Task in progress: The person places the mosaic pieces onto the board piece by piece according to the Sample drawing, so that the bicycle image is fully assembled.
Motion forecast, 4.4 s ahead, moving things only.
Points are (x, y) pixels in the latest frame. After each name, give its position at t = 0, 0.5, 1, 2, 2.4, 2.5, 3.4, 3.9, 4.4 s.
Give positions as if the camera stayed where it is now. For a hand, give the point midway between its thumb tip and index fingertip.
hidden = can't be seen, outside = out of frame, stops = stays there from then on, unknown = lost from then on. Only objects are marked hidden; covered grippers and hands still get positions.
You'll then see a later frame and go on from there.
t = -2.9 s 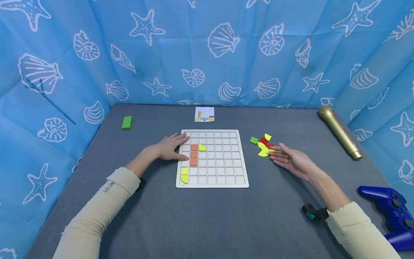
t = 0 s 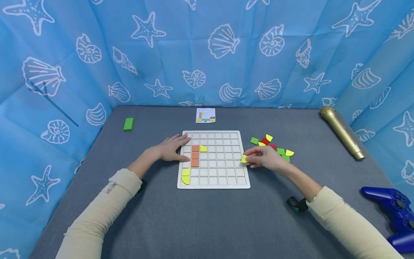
yellow quarter-circle tile: (245, 159) (232, 160) (217, 164) (198, 170) (195, 172) stops
right hand: (249, 158) (236, 158) (221, 161) (200, 168) (198, 168) (198, 167) (207, 162) (235, 152) (257, 148)

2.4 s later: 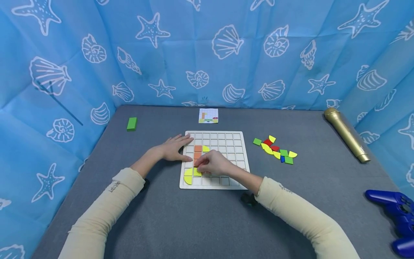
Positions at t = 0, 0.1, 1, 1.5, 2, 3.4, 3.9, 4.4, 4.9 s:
right hand: (200, 168) (200, 168) (210, 162) (238, 153) (260, 149) (302, 144) (296, 150) stops

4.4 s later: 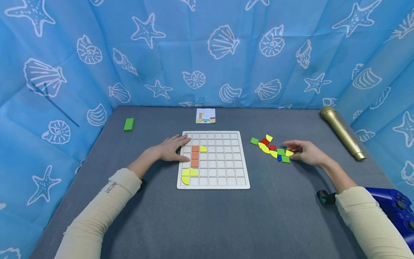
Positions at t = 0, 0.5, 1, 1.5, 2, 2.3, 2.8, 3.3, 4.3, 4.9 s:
yellow quarter-circle tile: (289, 153) (290, 153) (282, 149) (267, 152) (250, 158) (241, 162) (225, 172) (208, 176) (197, 180) (193, 181)
right hand: (290, 151) (292, 150) (287, 147) (271, 151) (254, 158) (244, 160) (229, 171) (212, 175) (201, 179) (198, 179)

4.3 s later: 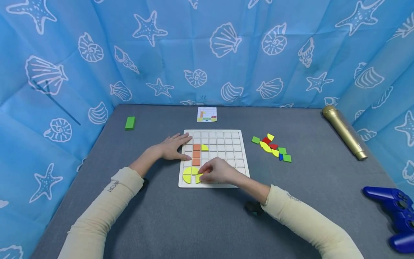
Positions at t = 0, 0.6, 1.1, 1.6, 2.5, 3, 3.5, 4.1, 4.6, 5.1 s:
right hand: (203, 178) (199, 178) (202, 175) (220, 165) (272, 148) (292, 142) (292, 145) (288, 157) (287, 160) (292, 158)

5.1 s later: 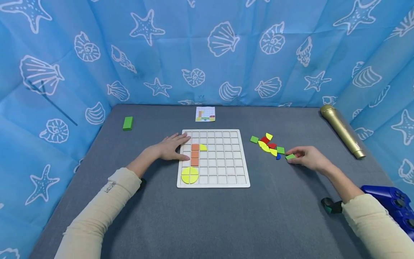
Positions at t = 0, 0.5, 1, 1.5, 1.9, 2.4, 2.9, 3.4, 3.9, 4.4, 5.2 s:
green square tile: (290, 157) (283, 154) (265, 155) (247, 158) (228, 161) (212, 167) (204, 170) stops
right hand: (291, 157) (287, 153) (270, 153) (252, 157) (233, 160) (216, 166) (209, 169) (208, 169) (210, 165) (226, 160) (266, 144)

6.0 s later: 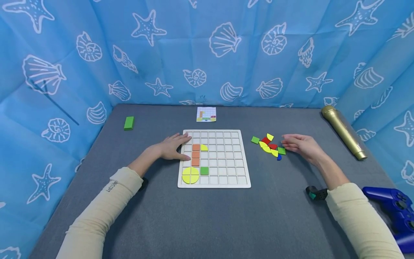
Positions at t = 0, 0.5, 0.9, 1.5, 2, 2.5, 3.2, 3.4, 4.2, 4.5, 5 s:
green square tile: (281, 150) (281, 150) (281, 150) (283, 152) (285, 149) (286, 147) (270, 151) (263, 154) (234, 163) (224, 167) (215, 169)
right hand: (288, 136) (285, 141) (285, 146) (285, 150) (286, 150) (288, 146) (274, 149) (267, 152) (239, 163) (229, 166) (220, 168)

